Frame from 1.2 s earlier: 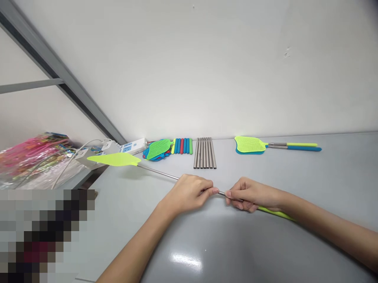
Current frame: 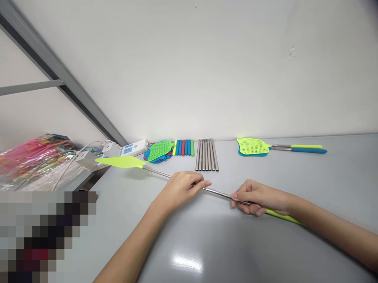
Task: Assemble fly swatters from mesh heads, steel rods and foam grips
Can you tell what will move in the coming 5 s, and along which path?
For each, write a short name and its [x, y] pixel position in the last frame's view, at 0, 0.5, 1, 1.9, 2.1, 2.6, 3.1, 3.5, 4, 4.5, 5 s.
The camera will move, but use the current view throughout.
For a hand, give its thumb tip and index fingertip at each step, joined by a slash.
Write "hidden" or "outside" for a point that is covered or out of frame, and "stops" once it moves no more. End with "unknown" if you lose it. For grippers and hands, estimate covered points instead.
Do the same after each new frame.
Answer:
left hand: [210, 183]/[201, 192] [199, 170]/[192, 182] [222, 190]/[218, 190] [228, 197]/[226, 203] [228, 197]/[226, 202] [228, 197]/[225, 204] [228, 196]/[224, 203] [227, 197]/[224, 203] [230, 202]/[223, 206] [229, 201]/[220, 203] [223, 194]/[216, 198]
right hand: [233, 197]/[236, 211] [233, 197]/[236, 211] [233, 197]/[235, 211] [233, 195]/[239, 210] [232, 195]/[238, 210] [232, 196]/[238, 210] [232, 196]/[237, 211] [232, 197]/[234, 211] [234, 202]/[244, 216] [233, 199]/[247, 215] [231, 196]/[233, 210]

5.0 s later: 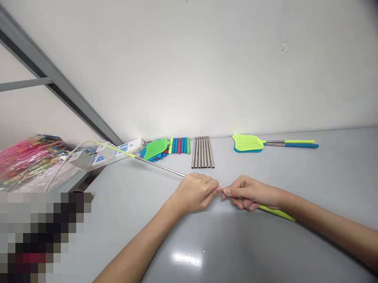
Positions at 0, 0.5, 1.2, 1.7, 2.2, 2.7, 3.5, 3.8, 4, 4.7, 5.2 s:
lime green telescopic fly swatter: [196, 181] [194, 179] [192, 180] [191, 180] [190, 180] [190, 180] [191, 182] [188, 186] [190, 190] [195, 190] [196, 194]
left hand: [218, 190]/[211, 194] [214, 185]/[205, 191] [203, 179]/[193, 189] [196, 175]/[186, 186] [194, 174]/[183, 185] [193, 173]/[182, 186] [210, 189]/[203, 195] [212, 191]/[207, 198] [213, 195]/[210, 203] [216, 202]/[221, 206] [220, 201]/[221, 206]
right hand: [226, 191]/[228, 205] [225, 192]/[226, 205] [226, 192]/[226, 206] [227, 192]/[227, 206] [227, 192]/[227, 205] [227, 192]/[227, 205] [228, 194]/[227, 205] [229, 197]/[230, 208] [230, 200]/[235, 212] [228, 200]/[235, 213] [226, 200]/[233, 214]

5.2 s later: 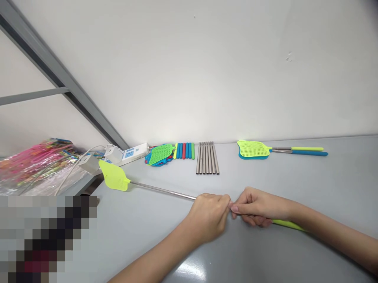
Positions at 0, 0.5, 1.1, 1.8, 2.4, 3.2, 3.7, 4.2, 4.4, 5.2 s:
lime green telescopic fly swatter: [201, 200] [203, 198] [202, 195] [200, 192] [199, 192] [197, 190] [198, 190] [196, 190] [194, 193] [197, 199]
left hand: [226, 210]/[227, 214] [227, 203]/[226, 212] [225, 199]/[217, 209] [215, 193]/[206, 205] [213, 191]/[202, 204] [205, 188]/[191, 198] [209, 189]/[196, 199] [222, 200]/[211, 199] [230, 207]/[225, 205] [236, 212]/[219, 214]
right hand: [233, 209]/[240, 223] [232, 206]/[242, 221] [232, 205]/[237, 218] [232, 204]/[236, 217] [233, 204]/[236, 216] [233, 204]/[240, 217] [236, 203]/[240, 216] [236, 203]/[242, 216] [234, 205]/[245, 218] [234, 209]/[253, 221]

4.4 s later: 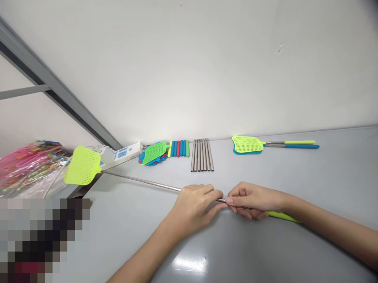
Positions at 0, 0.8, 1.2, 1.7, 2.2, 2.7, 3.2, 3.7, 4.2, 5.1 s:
left hand: [224, 204]/[219, 202] [229, 208]/[214, 212] [225, 207]/[206, 209] [219, 202]/[199, 206] [216, 201]/[196, 205] [213, 199]/[195, 203] [211, 198]/[193, 201] [206, 194]/[191, 197] [207, 195]/[195, 197] [204, 195]/[195, 200]
right hand: [227, 201]/[238, 214] [227, 206]/[247, 217] [226, 204]/[245, 215] [228, 203]/[246, 213] [227, 202]/[245, 213] [229, 202]/[248, 211] [230, 201]/[248, 210] [231, 196]/[248, 210] [231, 196]/[249, 209] [232, 197]/[244, 212]

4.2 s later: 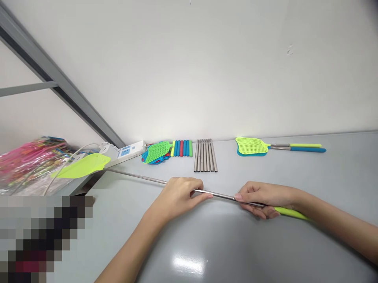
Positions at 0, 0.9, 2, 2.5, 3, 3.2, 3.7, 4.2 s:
left hand: [211, 195]/[199, 197] [208, 196]/[198, 200] [230, 206]/[219, 211] [231, 206]/[215, 210] [233, 205]/[213, 209] [233, 205]/[212, 208] [231, 205]/[210, 208] [226, 202]/[206, 206]
right hand: [236, 197]/[253, 211] [236, 198]/[249, 214] [233, 206]/[244, 219] [232, 203]/[252, 216] [233, 202]/[253, 216] [233, 202]/[251, 214] [234, 205]/[251, 213] [233, 201]/[249, 212]

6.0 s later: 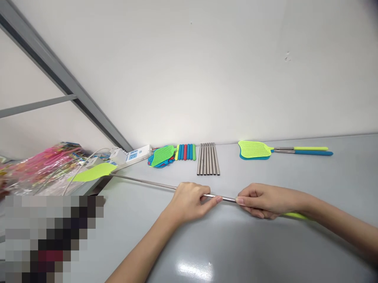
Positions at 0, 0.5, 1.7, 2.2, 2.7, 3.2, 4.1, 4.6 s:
lime green telescopic fly swatter: [197, 193] [193, 192] [193, 191] [195, 191] [195, 193] [195, 196] [193, 199] [190, 197]
left hand: [219, 198]/[203, 205] [219, 197]/[201, 203] [216, 196]/[199, 201] [216, 195]/[199, 201] [220, 198]/[204, 204] [222, 201]/[206, 207] [225, 203]/[212, 210] [229, 205]/[216, 209]
right hand: [238, 203]/[258, 214] [239, 202]/[259, 213] [241, 202]/[262, 212] [243, 199]/[262, 209] [240, 204]/[248, 215] [237, 203]/[243, 216] [239, 207]/[259, 211] [236, 206]/[251, 216]

